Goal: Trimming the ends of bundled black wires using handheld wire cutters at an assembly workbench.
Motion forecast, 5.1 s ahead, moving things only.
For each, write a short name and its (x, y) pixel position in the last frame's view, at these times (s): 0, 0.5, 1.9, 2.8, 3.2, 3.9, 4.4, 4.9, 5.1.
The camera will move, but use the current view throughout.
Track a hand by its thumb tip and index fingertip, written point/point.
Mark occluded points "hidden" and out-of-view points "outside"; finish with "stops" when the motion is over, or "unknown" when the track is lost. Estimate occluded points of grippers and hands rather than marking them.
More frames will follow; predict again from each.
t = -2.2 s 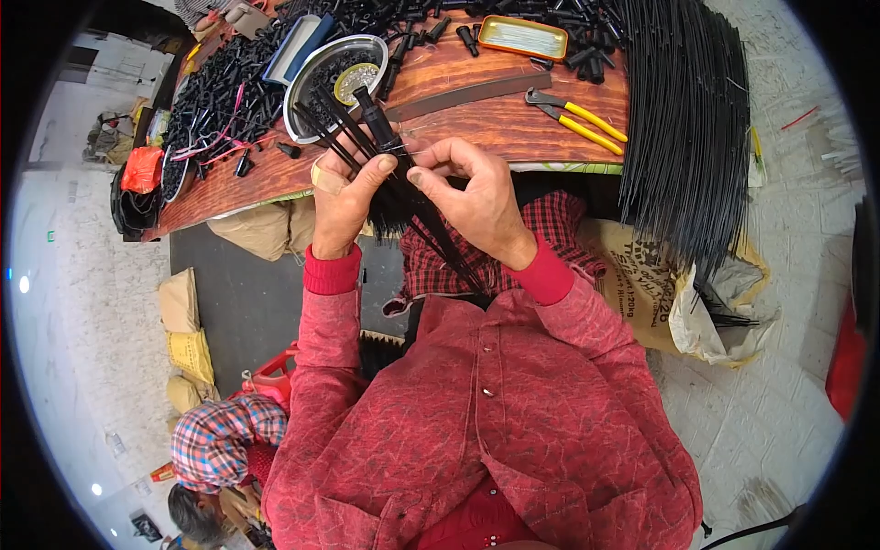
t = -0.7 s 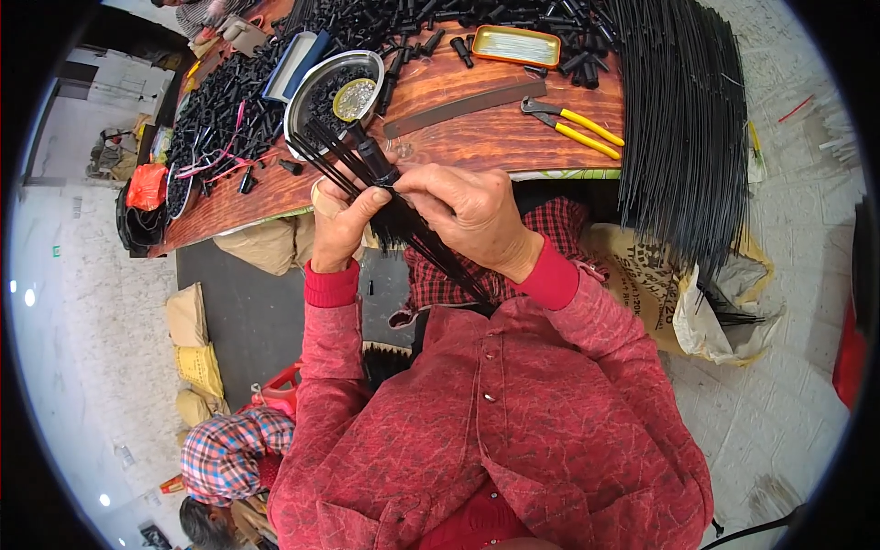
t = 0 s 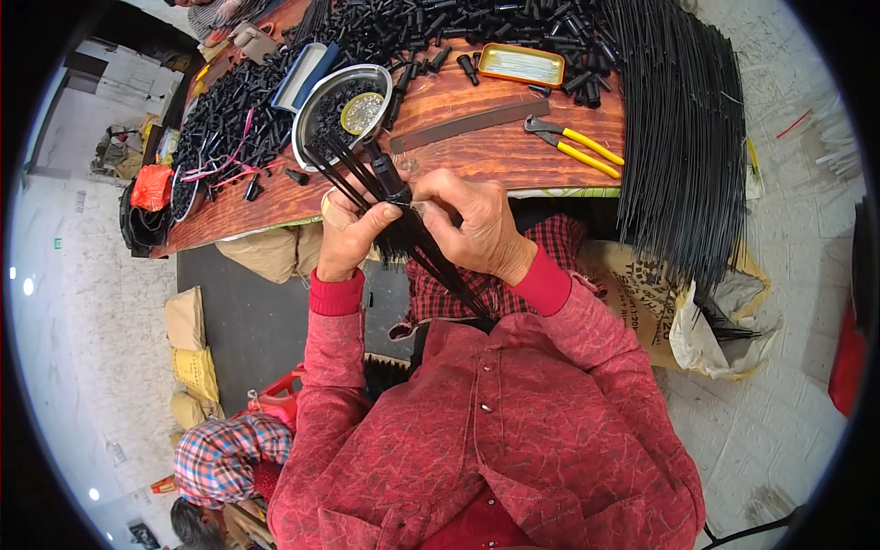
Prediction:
bundle of black wire ribs with plastic hub: (404, 220) (410, 219) (413, 215) (420, 202) (422, 204) (417, 212) (414, 222) (408, 233) (413, 233)
left hand: (399, 209)/(394, 172) (402, 199)/(399, 164) (406, 192)/(403, 162) (411, 172)/(405, 147) (412, 179)/(409, 151) (416, 187)/(416, 154) (414, 201)/(415, 161) (410, 213)/(414, 174) (412, 215)/(418, 176)
right hand: (427, 201)/(425, 196) (432, 195)/(432, 176) (423, 201)/(435, 201) (431, 185)/(445, 194) (434, 188)/(447, 200) (427, 198)/(442, 203) (423, 212)/(441, 208) (420, 225)/(439, 228) (429, 215)/(443, 214)

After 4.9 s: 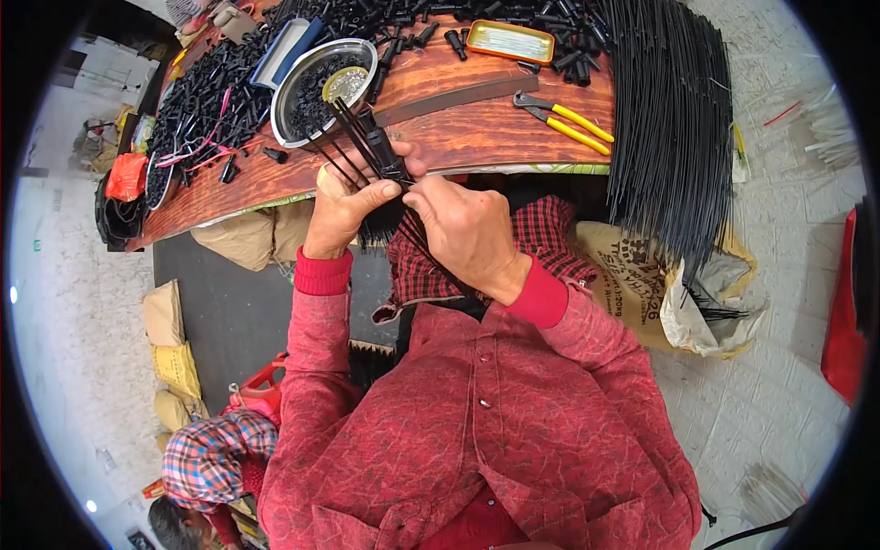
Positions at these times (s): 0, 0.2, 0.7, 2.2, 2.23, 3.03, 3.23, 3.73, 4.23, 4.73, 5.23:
bundle of black wire ribs with plastic hub: (396, 206) (401, 206) (406, 204) (420, 203) (420, 203) (428, 198) (428, 201) (423, 202) (424, 204) (426, 202) (431, 198)
left hand: (399, 185)/(402, 145) (401, 187)/(406, 147) (400, 186)/(403, 145) (421, 177)/(415, 138) (422, 176)/(416, 138) (425, 171)/(421, 139) (429, 174)/(427, 142) (421, 176)/(422, 144) (425, 179)/(422, 149) (424, 175)/(424, 144) (430, 165)/(432, 139)
right hand: (410, 197)/(429, 201) (419, 187)/(434, 186) (427, 185)/(422, 171) (432, 186)/(440, 183) (432, 186)/(439, 183) (438, 183)/(451, 189) (443, 183)/(456, 189) (438, 191)/(449, 191) (439, 194)/(448, 188) (438, 191)/(443, 181) (442, 185)/(444, 179)

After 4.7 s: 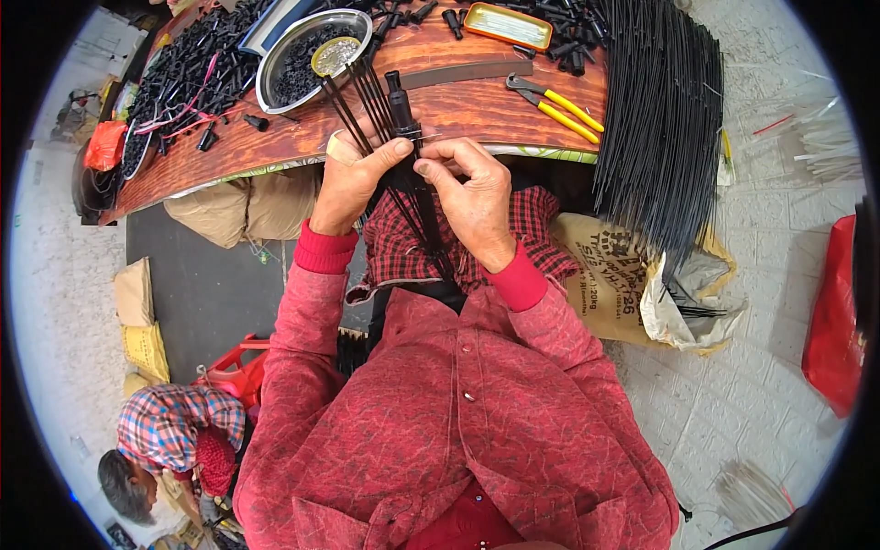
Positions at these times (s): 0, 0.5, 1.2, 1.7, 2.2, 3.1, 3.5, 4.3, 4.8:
bundle of black wire ribs with plastic hub: (410, 173) (415, 170) (411, 182) (422, 175) (419, 172) (373, 203) (377, 197) (390, 173) (362, 183)
left hand: (411, 145)/(413, 115) (417, 136)/(422, 110) (418, 155)/(418, 121) (433, 144)/(429, 119) (419, 140)/(419, 116) (374, 181)/(368, 141) (378, 170)/(368, 132) (395, 150)/(381, 120) (359, 164)/(361, 136)
right hand: (423, 164)/(429, 154) (427, 158)/(431, 151) (422, 166)/(433, 160) (433, 160)/(437, 155) (433, 159)/(437, 152) (382, 190)/(385, 183) (383, 183)/(384, 176) (397, 162)/(401, 160) (370, 180)/(380, 180)

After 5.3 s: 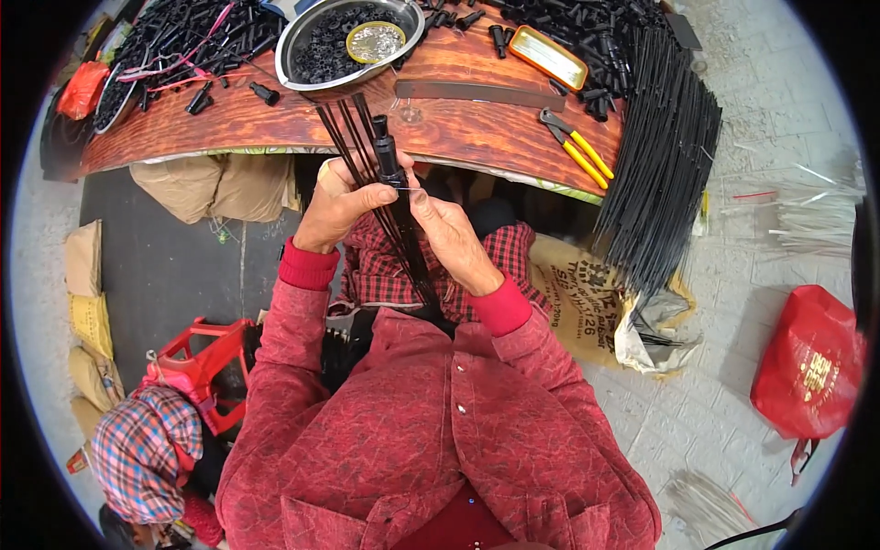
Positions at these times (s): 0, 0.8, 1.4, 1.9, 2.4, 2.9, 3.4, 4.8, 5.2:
bundle of black wire ribs with plastic hub: (395, 213) (436, 240) (449, 223) (459, 216) (456, 214) (461, 217) (466, 220) (456, 227) (459, 230)
left hand: (396, 191)/(403, 160) (462, 231)/(458, 191) (481, 207)/(475, 179) (475, 193)/(472, 165) unknown
right hand: (420, 190)/(413, 228) (457, 223)/(438, 231) (469, 212)/(442, 216) (493, 204)/(492, 186) (491, 193)/(489, 191) (497, 199)/(493, 185) (504, 205)/(505, 184) (570, 152)/(582, 148) (587, 146)/(576, 157)

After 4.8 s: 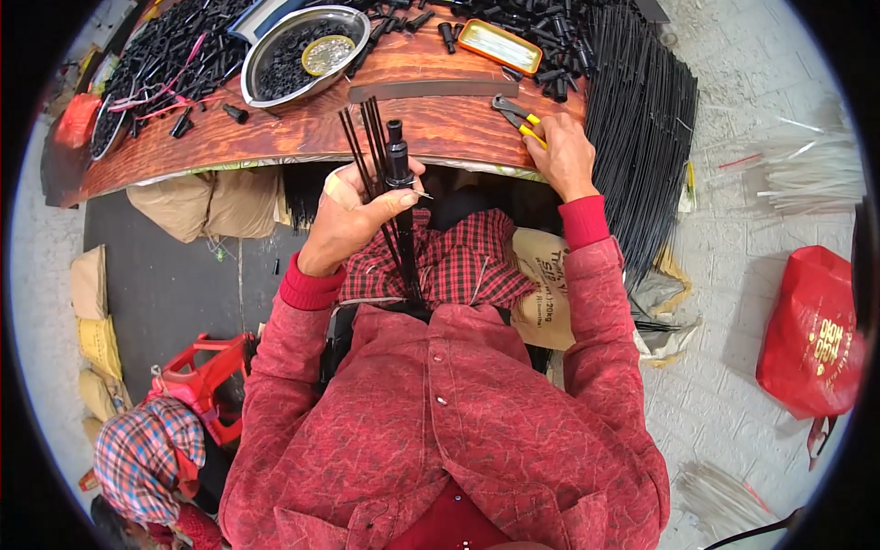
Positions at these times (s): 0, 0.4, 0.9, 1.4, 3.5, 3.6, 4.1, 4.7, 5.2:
bundle of black wire ribs with plastic hub: (400, 217) (403, 220) (415, 222) (416, 225) (405, 233) (403, 231) (398, 226) (405, 238) (407, 246)
yellow-handled wire cutters: (527, 125) (536, 130) (496, 206) (499, 194) (491, 213) (488, 211) (480, 212) (497, 212) (495, 253)
left hand: (415, 197)/(416, 171) (420, 198)/(424, 160) (433, 202)/(442, 176) (437, 206)/(443, 184) (429, 216)/(430, 196) (426, 211)/(427, 193) (415, 202)/(415, 180) (429, 223)/(420, 199) (427, 230)/(428, 199)
right hand: (530, 137)/(542, 131) (541, 126)/(533, 140) (493, 226)/(514, 217) (504, 218)/(521, 197) (478, 237)/(511, 222) (471, 234)/(502, 219) (461, 230)/(494, 217) (480, 231)/(504, 234) (484, 214)/(518, 279)

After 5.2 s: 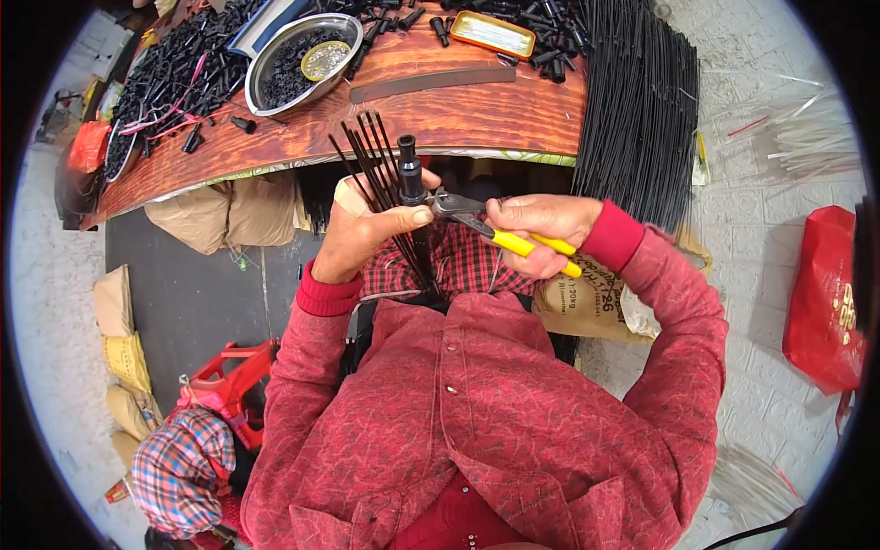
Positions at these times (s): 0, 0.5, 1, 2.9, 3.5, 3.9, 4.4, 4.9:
bundle of black wire ribs with plastic hub: (413, 231) (410, 222) (410, 220) (408, 227) (404, 226) (393, 226) stops
yellow-handled wire cutters: (498, 230) (493, 207) (494, 202) (489, 216) (486, 216) (464, 224) (453, 226) (450, 232)
left hand: (430, 213)/(430, 184) (429, 207)/(432, 173) (428, 204)/(431, 171) (419, 215)/(424, 178) (414, 220)/(419, 178) (397, 218)/(404, 177) (384, 222)/(393, 182) (387, 224)/(402, 184)
right hand: (485, 193)/(525, 256) (510, 221)/(514, 210) (509, 253)/(516, 189) (519, 235)/(482, 225) (516, 232)/(472, 220) (498, 241)/(450, 224) (474, 237)/(438, 229) (467, 236)/(449, 272)

